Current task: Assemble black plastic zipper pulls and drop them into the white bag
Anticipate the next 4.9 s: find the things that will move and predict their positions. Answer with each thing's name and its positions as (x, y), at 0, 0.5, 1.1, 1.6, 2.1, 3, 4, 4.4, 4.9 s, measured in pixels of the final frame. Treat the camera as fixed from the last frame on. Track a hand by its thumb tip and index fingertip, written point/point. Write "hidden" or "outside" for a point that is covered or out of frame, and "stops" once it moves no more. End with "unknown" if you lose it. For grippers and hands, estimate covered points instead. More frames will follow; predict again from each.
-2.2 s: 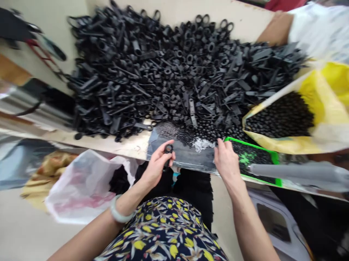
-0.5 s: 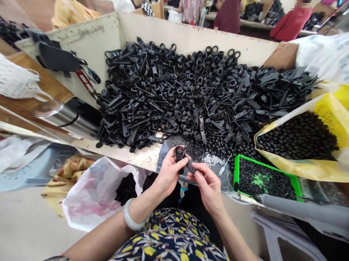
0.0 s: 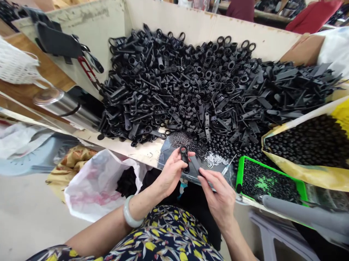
black plastic ring-ended pull body: (184, 157) (192, 158) (193, 161) (195, 163) (184, 159) (181, 167) (189, 172) stops
flat black plastic cover plate: (195, 165) (194, 163) (193, 165) (196, 168) (185, 163) (185, 168) hidden hidden hidden
left hand: (190, 164)/(188, 152) (197, 160)/(197, 151) (201, 163)/(200, 155) (199, 161)/(203, 160) (187, 155)/(193, 152) (176, 166)/(182, 158) (211, 156)/(210, 153) (199, 167)/(199, 162) (196, 168)/(198, 166)
right hand: (201, 177)/(197, 168) (198, 178)/(196, 170) (195, 181)/(193, 172) (195, 183)/(193, 175) (192, 173)/(195, 162) (189, 175)/(187, 169) (206, 180)/(201, 178) (199, 182)/(195, 179) (217, 170)/(215, 169)

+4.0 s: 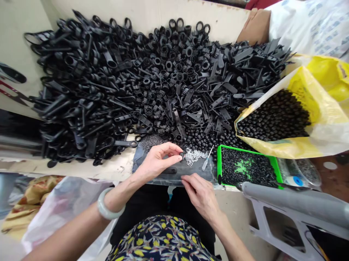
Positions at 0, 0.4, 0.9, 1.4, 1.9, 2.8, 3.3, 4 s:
black plastic ring-ended pull body: (172, 171) (172, 171) (169, 172) (165, 174) (174, 175) (173, 175) hidden hidden
grey electric screwdriver: (300, 204) (300, 204) (300, 204) (300, 204) (300, 204) (300, 204) (300, 204) (297, 191)
left hand: (183, 157)/(183, 153) (170, 173)/(172, 166) (173, 172)/(175, 168) (171, 172)/(174, 167) (176, 173)/(178, 171) (176, 172)/(177, 172) (175, 172)/(177, 172) (177, 174)/(177, 174)
right hand: (184, 182)/(181, 181) (178, 185)/(174, 183) (195, 167)/(194, 166) (191, 165)/(191, 165) (192, 165)/(192, 166) (181, 174)/(177, 172) (182, 177)/(171, 172) (237, 180)/(250, 166)

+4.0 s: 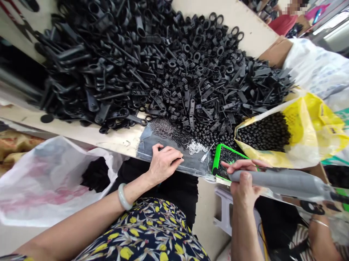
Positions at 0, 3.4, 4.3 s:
grey electric screwdriver: (284, 183) (262, 177) (262, 177)
left hand: (183, 159)/(182, 159) (147, 152)/(150, 151) (164, 139)/(164, 141)
right hand: (243, 169)/(253, 161) (194, 160)/(192, 156) (180, 145)/(178, 147)

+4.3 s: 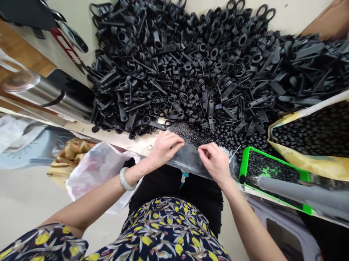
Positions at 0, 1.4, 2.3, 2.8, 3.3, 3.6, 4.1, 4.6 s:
black plastic ring-ended pull body: hidden hidden hidden (184, 118) (184, 154) (186, 156) (182, 158) (182, 162)
left hand: (184, 143)/(184, 145) (195, 153)/(193, 145) (182, 128)/(184, 118) (189, 117)/(188, 116) (188, 147)/(189, 151) (190, 161)/(193, 151) (187, 165)/(189, 149) (186, 169)/(188, 153)
right hand: (200, 149)/(198, 151) (195, 159)/(194, 155) (197, 155)/(197, 154) (204, 157)/(203, 157) (194, 162)/(193, 162) (191, 160)/(190, 158) (188, 164)/(183, 159) (190, 167)/(184, 164)

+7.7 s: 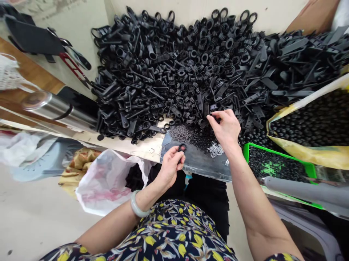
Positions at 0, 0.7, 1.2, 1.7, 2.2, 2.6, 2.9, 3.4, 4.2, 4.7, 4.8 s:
black plastic ring-ended pull body: (181, 152) (192, 153) (193, 153) (195, 152) (192, 154) (201, 166) (203, 170) (177, 149) (186, 162) (181, 165) (183, 157)
flat black plastic cover plate: (216, 120) (194, 159) (195, 158) (196, 157) (193, 160) (198, 167) (199, 172) (177, 155) (191, 166) (185, 167) (187, 159)
left hand: (187, 151)/(184, 150) (193, 156)/(192, 147) (196, 154)/(196, 147) (199, 152)/(199, 147) (197, 153)/(198, 151) (201, 171)/(209, 168) (198, 176)/(205, 177) (181, 147)/(180, 144) (191, 162)/(192, 160) (182, 168)/(189, 163) (178, 161)/(183, 149)
right hand: (210, 115)/(213, 115) (198, 171)/(196, 168) (196, 172)/(194, 169) (199, 173)/(196, 168) (196, 176)/(191, 172) (198, 170)/(197, 158) (197, 174)/(195, 162) (247, 227)/(230, 215) (183, 170)/(179, 168) (188, 172)/(180, 164) (189, 165)/(185, 156)

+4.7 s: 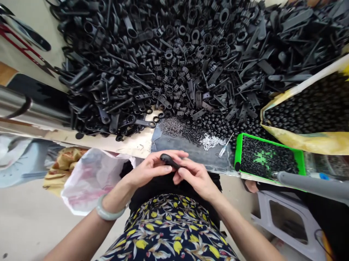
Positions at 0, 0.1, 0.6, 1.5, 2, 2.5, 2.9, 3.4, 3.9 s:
black plastic ring-ended pull body: (171, 162) (173, 153) (184, 151) (185, 153) (186, 151) hidden hidden hidden hidden
flat black plastic cover plate: (174, 165) (178, 155) hidden hidden hidden hidden hidden hidden hidden
left hand: (171, 167)/(179, 160) (166, 159)/(172, 145) (192, 133)/(190, 131) (182, 155)/(186, 149) (182, 153)/(185, 148) (187, 154)/(191, 152) (190, 150)/(191, 151) (190, 147)/(191, 150) (189, 152)/(192, 150)
right hand: (178, 169)/(170, 161) (180, 161)/(175, 152) (217, 137)/(214, 135) (194, 158)/(192, 151) (187, 152)/(189, 153) (190, 152)/(188, 151) (189, 154)/(187, 151) stops

